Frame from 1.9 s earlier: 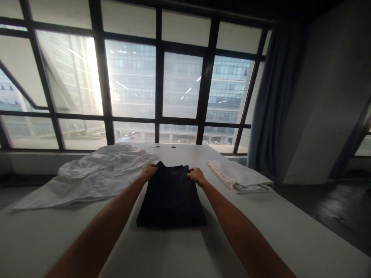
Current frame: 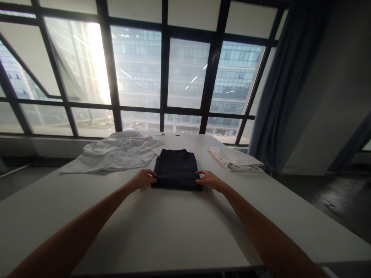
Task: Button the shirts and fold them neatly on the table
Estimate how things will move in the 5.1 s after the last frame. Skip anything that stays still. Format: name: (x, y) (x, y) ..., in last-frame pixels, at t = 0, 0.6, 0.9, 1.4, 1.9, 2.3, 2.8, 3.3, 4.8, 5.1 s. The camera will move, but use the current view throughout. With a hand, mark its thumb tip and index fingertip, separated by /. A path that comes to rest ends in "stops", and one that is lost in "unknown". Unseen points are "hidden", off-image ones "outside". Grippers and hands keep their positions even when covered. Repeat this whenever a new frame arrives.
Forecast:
dark navy shirt: (176, 170) (176, 169) (176, 170) (176, 177) (174, 174) (177, 177) (189, 193) (190, 189) hidden (241, 156)
left hand: (158, 180)/(156, 178) (170, 179)/(173, 173) (172, 184)/(172, 174) (156, 177)/(162, 172) (174, 195)/(177, 183) (157, 177)/(159, 173) (178, 200)/(176, 208) (170, 184)/(169, 175) (175, 163)/(176, 163) (175, 163)/(175, 163)
right hand: (195, 182)/(195, 175) (183, 176)/(183, 167) (180, 180)/(181, 173) (172, 184)/(169, 178) (189, 177)/(190, 170) (199, 170)/(205, 165) (201, 179)/(210, 185) (203, 176)/(210, 182) unknown

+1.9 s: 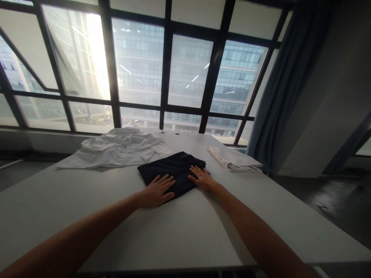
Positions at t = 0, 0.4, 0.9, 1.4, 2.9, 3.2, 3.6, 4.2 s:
dark navy shirt: (174, 172) (177, 176) (189, 192) (191, 188) hidden (239, 155) stops
left hand: (174, 193)/(177, 181) (156, 175)/(159, 171) (179, 199)/(176, 206) (170, 183)/(168, 173) (175, 162)/(175, 161) (175, 161)/(175, 161) (174, 161)/(174, 161) (149, 155)/(145, 157)
right hand: (189, 176)/(190, 168) (199, 169)/(205, 164) (201, 178)/(210, 184) (202, 176)/(209, 181) unknown

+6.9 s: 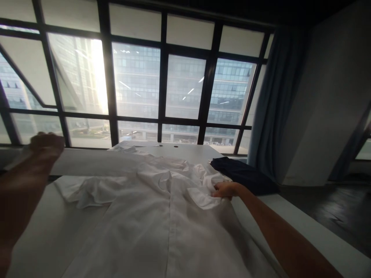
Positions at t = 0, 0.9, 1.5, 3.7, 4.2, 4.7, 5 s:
white button-up shirt: hidden (169, 222) (174, 236) (173, 207) stops

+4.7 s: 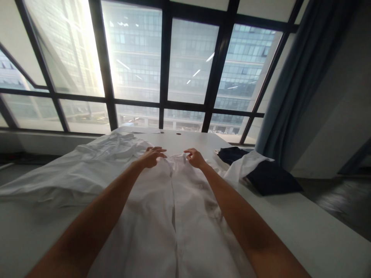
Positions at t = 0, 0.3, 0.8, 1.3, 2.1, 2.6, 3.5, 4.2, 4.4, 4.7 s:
left hand: (158, 158)/(166, 157) (165, 162)/(165, 161) (170, 157)/(168, 159) (174, 158)/(169, 162) (172, 158)/(171, 158) (173, 159)/(173, 159) stops
right hand: (187, 156)/(183, 153) (179, 160)/(176, 156) (176, 161)/(173, 160) (174, 159)/(172, 158) (175, 158)/(173, 160) (176, 159)/(177, 163) (176, 157)/(175, 160) stops

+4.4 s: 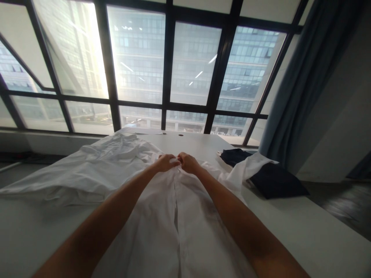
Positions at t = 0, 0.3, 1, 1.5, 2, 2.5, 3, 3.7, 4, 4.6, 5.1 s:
white button-up shirt: (177, 209) (176, 209) (175, 207) (175, 200) (175, 204) (174, 201) (170, 198) (174, 201) (174, 197) stops
left hand: (178, 161)/(177, 161) (177, 161)/(177, 160) (167, 161)/(167, 155) (165, 152)/(166, 146) unknown
right hand: (179, 161)/(177, 160) (179, 159)/(177, 160) (185, 163)/(184, 161) (194, 156)/(191, 151) (191, 157)/(193, 161) (202, 160)/(207, 159) (195, 155)/(198, 154) (195, 161)/(197, 158) (177, 157)/(178, 153) (183, 152)/(182, 154) (189, 150)/(187, 147)

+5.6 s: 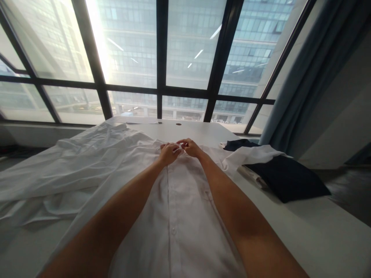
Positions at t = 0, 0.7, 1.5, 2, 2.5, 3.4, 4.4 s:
white button-up shirt: (170, 198) (170, 198) (172, 216) (174, 221) (174, 228) (174, 232) (174, 232)
left hand: (180, 149)/(179, 151) (165, 145)/(164, 147) (163, 176)/(162, 167) (163, 178)/(165, 176) unknown
right hand: (183, 145)/(178, 143) (178, 149)/(177, 148) (170, 176)/(174, 171) (168, 181)/(173, 178) (170, 190)/(174, 187) (176, 184)/(173, 183) (172, 183)/(173, 184)

